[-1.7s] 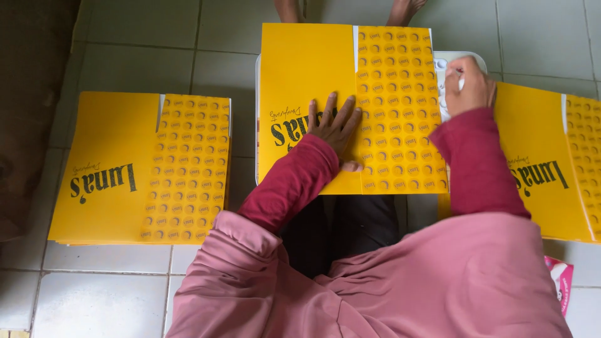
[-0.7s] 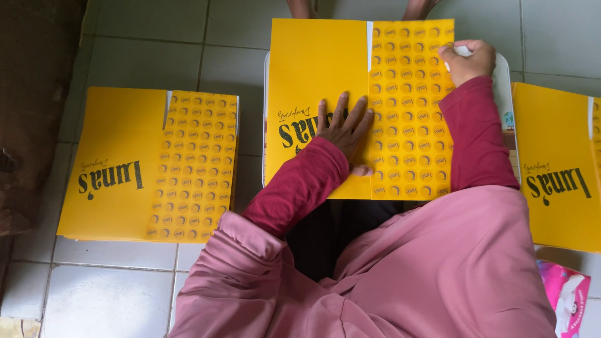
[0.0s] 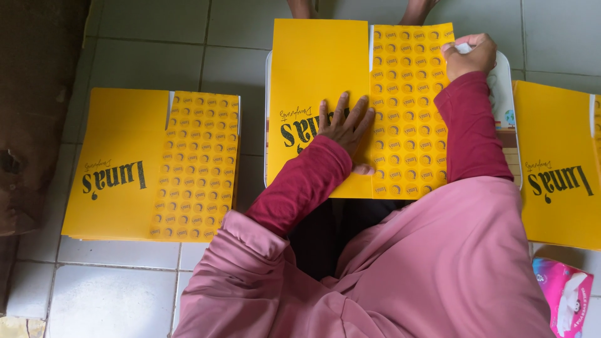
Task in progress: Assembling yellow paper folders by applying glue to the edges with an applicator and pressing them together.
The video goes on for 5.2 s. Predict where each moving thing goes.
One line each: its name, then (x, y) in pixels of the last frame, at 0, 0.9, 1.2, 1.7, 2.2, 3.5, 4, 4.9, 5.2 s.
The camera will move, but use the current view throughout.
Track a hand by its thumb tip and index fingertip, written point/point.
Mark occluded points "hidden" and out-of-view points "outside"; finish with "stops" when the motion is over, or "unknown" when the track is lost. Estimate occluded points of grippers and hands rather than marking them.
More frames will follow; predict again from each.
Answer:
small white tissue wad: (462, 49) (463, 50) (464, 50) (451, 45) (369, 100) (373, 114) (372, 84) (374, 154) (376, 104)
left hand: (373, 173)/(371, 109) (370, 172)/(372, 119) (372, 170)/(373, 128) (372, 168)/(374, 127) (369, 168)/(372, 130) (370, 167)/(372, 127) (370, 168)/(372, 126) (368, 167)/(361, 118) (371, 168)/(362, 118)
right hand: (449, 47)/(460, 44) (451, 49)/(465, 42) (452, 50)/(465, 44) (435, 42)/(445, 33) (371, 97)/(371, 89) (378, 110)/(371, 113) (377, 83)/(370, 83) (382, 152)/(372, 159) (391, 100)/(378, 102)

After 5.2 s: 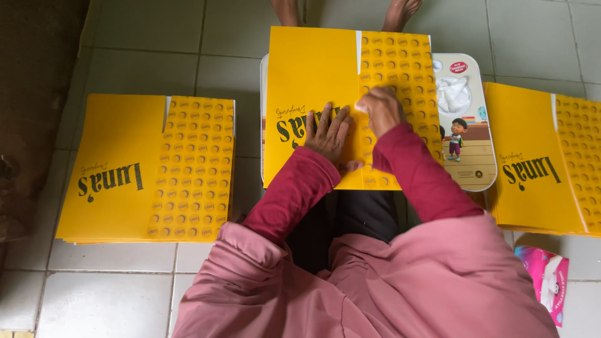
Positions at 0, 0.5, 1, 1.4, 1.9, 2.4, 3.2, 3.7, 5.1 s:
yellow Luna's paper folder: (352, 110) (351, 110) (349, 109) (350, 110) (350, 109) (350, 109) (351, 110) (349, 110) (338, 136)
small white tissue wad: (361, 107) (362, 105) (363, 149) (359, 82) (360, 115) (360, 144) (362, 117) (361, 164) (438, 227)
left hand: (359, 165)/(348, 118) (358, 165)/(348, 117) (357, 164)/(347, 117) (358, 165)/(347, 119) (357, 164)/(347, 118) (356, 164)/(350, 121) (356, 173)/(349, 120) (353, 179)/(350, 120) (329, 181)/(326, 149)
right hand: (373, 103)/(362, 105) (373, 126)/(358, 107) (369, 162)/(360, 155) (373, 102)/(357, 88) (371, 136)/(354, 123) (369, 160)/(357, 155) (374, 135)/(356, 126) (370, 177)/(358, 172) (440, 210)/(434, 218)

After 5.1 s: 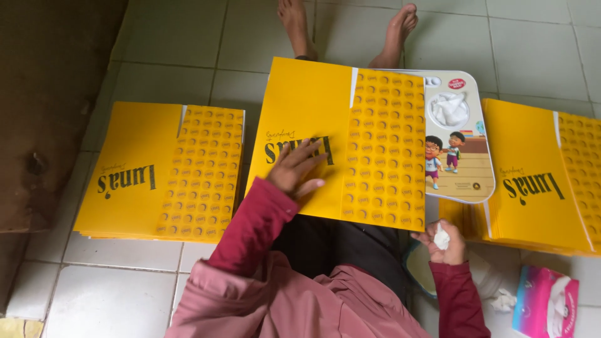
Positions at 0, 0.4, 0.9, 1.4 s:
yellow Luna's paper folder: (340, 144) (350, 149) (224, 138) (164, 174)
small white tissue wad: (441, 238) (436, 222) (323, 201) (235, 211)
left hand: (326, 184)/(326, 155) (262, 194)/(256, 178) (112, 214)/(106, 197) (74, 219)/(75, 210)
right hand: (443, 220)/(437, 229) (436, 206)/(436, 203) (303, 206)/(311, 190) (222, 218)/(231, 213)

